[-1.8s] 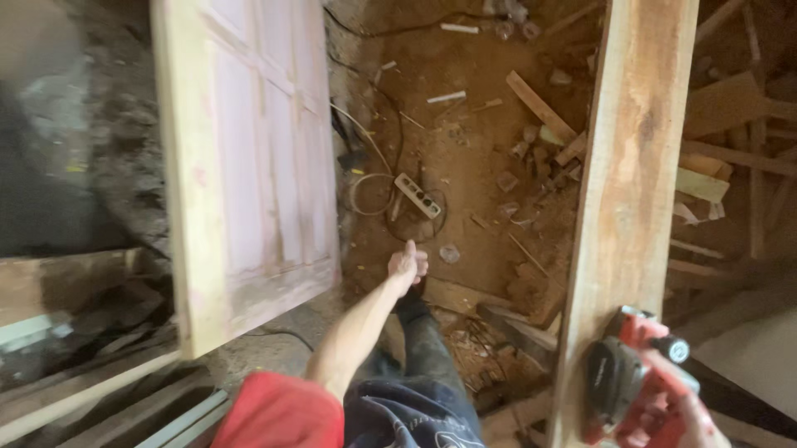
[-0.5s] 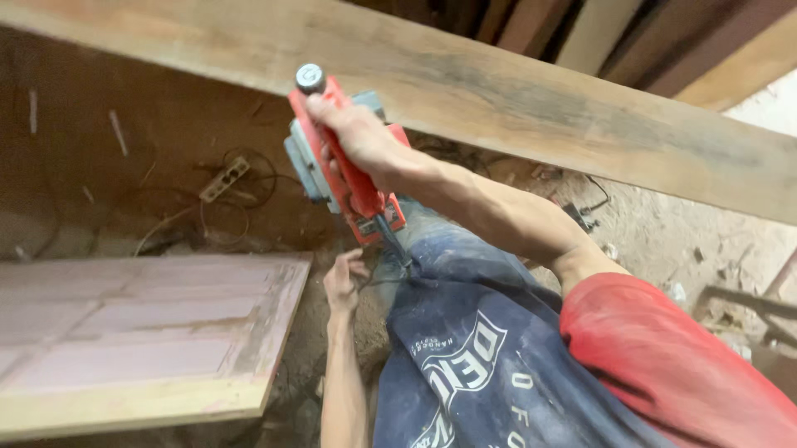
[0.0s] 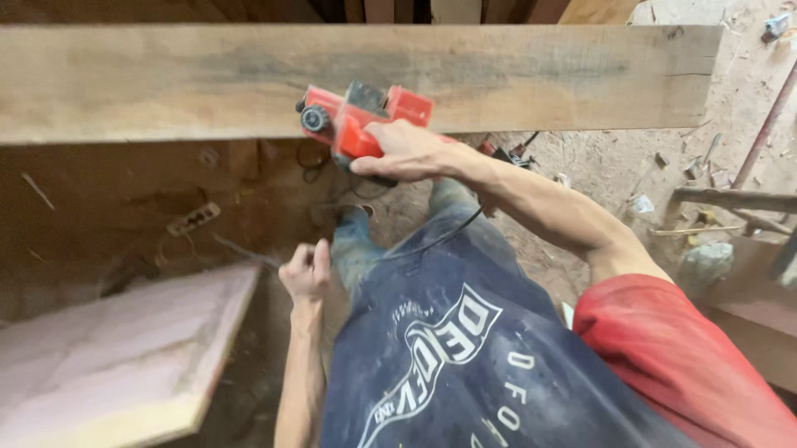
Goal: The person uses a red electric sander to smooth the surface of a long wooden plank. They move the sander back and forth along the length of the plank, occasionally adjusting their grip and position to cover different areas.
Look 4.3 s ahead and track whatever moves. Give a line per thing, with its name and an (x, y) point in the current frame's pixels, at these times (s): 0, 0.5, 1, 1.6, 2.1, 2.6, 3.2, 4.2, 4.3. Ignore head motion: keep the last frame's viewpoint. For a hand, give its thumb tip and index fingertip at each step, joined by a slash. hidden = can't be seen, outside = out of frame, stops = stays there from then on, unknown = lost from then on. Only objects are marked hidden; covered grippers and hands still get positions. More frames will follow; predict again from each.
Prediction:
red electric planer (sander): (364, 124) (551, 116) (399, 94) (374, 77) stops
red and grey circular saw: hidden hidden hidden (505, 175) (505, 175) (499, 167) (538, 225) (547, 278) (560, 277)
black planer power cord: (430, 243) (571, 226) (467, 236) (370, 160) (291, 100) stops
left hand: (322, 244)/(320, 257) (518, 211)/(504, 224) (456, 195)/(449, 208) (453, 216)/(449, 208) (526, 190)/(519, 186) (514, 186)/(509, 183) (525, 220)/(522, 218) (537, 211)/(530, 216) (537, 206)/(533, 208)
right hand: (359, 166)/(375, 149) (579, 145)/(578, 135) (428, 106)/(429, 93) (444, 99)/(466, 65) (528, 197)/(524, 198) (502, 157)/(498, 164) (542, 250)/(540, 255) (556, 268)/(562, 278) (557, 256)/(563, 255)

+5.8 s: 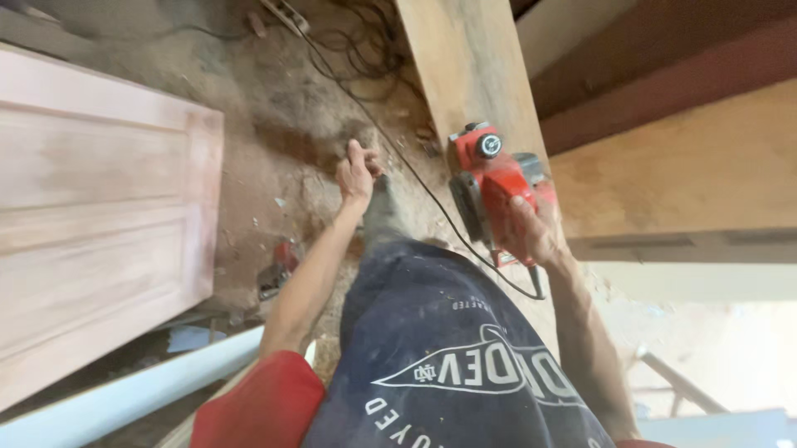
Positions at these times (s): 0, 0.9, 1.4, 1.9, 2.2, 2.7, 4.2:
red electric planer (sander): (501, 197) (508, 112) (513, 122) (506, 235) (480, 162) (464, 33) (541, 69)
black planer power cord: (430, 197) (456, 221) (471, 233) (442, 233) (476, 254) (449, 166) (490, 208)
left hand: (351, 144)/(377, 157) (439, 144)/(434, 142) (445, 156)/(438, 159) (433, 204)/(433, 186) (446, 247)/(451, 240) (400, 165)/(390, 175) (453, 178)/(435, 188)
right hand: (517, 203)/(509, 208) (522, 102)/(509, 112) (515, 117)/(512, 133) (506, 259)/(504, 254) (474, 179)/(484, 172) (461, 2)/outside (544, 83)/(562, 58)

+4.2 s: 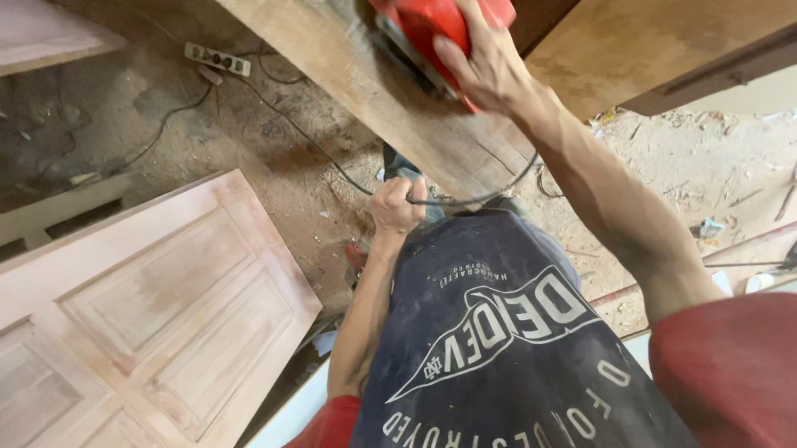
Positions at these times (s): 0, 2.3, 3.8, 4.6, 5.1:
red electric planer (sander): (436, 31) outside outside outside outside
black planer power cord: (467, 200) (310, 86) (310, 86) (297, 60) (205, 96)
left hand: (421, 180)/(409, 198) (208, 71)/(204, 64) (386, 162)/(386, 124) (327, 139)/(322, 132) (175, 61)/(187, 69)
right hand: (449, 44)/(452, 4) outside outside outside outside

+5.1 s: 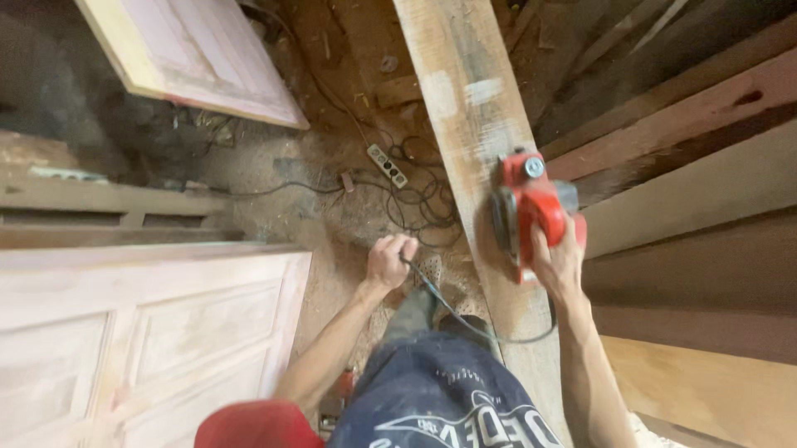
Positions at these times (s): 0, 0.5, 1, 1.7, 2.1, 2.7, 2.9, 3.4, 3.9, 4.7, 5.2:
red electric planer (sander): (536, 214) (539, 198) outside (501, 133) outside (461, 141) (423, 26) outside outside outside outside
black planer power cord: (463, 321) (474, 263) (456, 87) (444, 191) (405, 68) (391, 172) (374, 107) outside stops
left hand: (411, 241)/(411, 245) (450, 183)/(442, 187) (432, 95)/(421, 98) (430, 147)/(428, 162) (366, 111)/(370, 124) (407, 146)/(403, 156) (381, 102)/(379, 112) (355, 105)/(363, 87) (368, 90)/(368, 82) outside outside/(393, 2)
right hand: (535, 226)/(558, 203) (541, 213)/(559, 200) outside (506, 148)/(514, 137) outside (461, 164)/(475, 148) (421, 32)/(434, 22) outside outside (468, 10)/outside outside

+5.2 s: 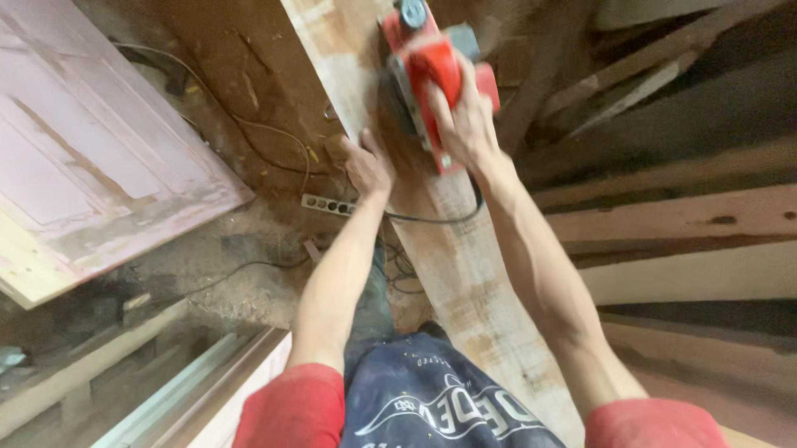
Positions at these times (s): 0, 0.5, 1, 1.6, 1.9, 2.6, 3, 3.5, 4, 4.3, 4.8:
red electric planer (sander): (433, 81) (490, 205) (386, 29) (480, 314) (435, 211) (352, 89) (393, 191) outside outside outside outside
left hand: (366, 128)/(351, 135) (366, 133)/(348, 137) (362, 128)/(337, 125) (507, 290)/(488, 288) (443, 154)/(441, 155) (294, 187)/(320, 189) (300, 170)/(325, 171) (203, 13)/(230, 24) outside outside outside
right hand: (436, 94)/(455, 56) (494, 235)/(512, 203) (378, 22)/outside (485, 351)/(499, 314) (442, 241)/(453, 202) (350, 96)/(366, 60) (390, 210)/(407, 174) outside outside outside outside

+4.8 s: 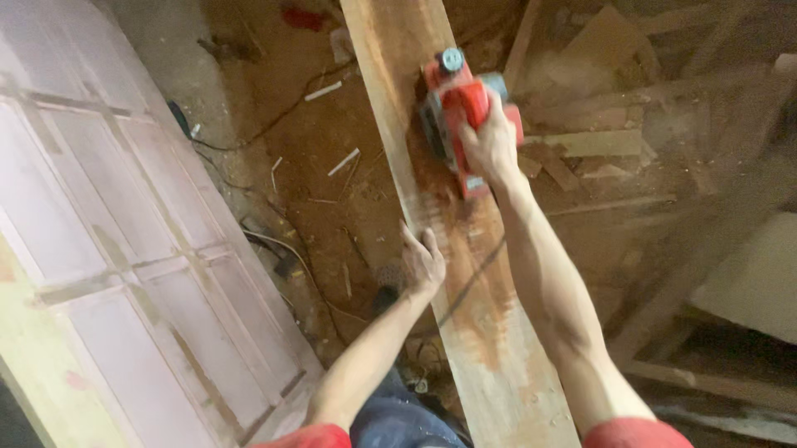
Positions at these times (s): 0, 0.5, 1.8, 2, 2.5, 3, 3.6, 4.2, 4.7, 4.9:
red electric planer (sander): (466, 118) (500, 199) (494, 324) (509, 423) (475, 313) (376, 22) (400, 168) (457, 192) (488, 218) (468, 120)
left hand: (429, 231)/(399, 221) (426, 225)/(397, 213) (497, 271)/(484, 246) (539, 382)/(530, 369) (462, 263)/(460, 255) (321, 218)/(331, 222) (344, 141)/(352, 147) (388, 154)/(374, 145) (409, 155)/(377, 139) (408, 155)/(378, 138)
right hand: (462, 122)/(481, 87) (515, 203)/(526, 174) (497, 356)/(507, 318) outside/(529, 416) (479, 334)/(491, 303) outside (402, 186)/(417, 160) (456, 218)/(475, 192) (489, 236)/(509, 213) (461, 118)/(479, 100)

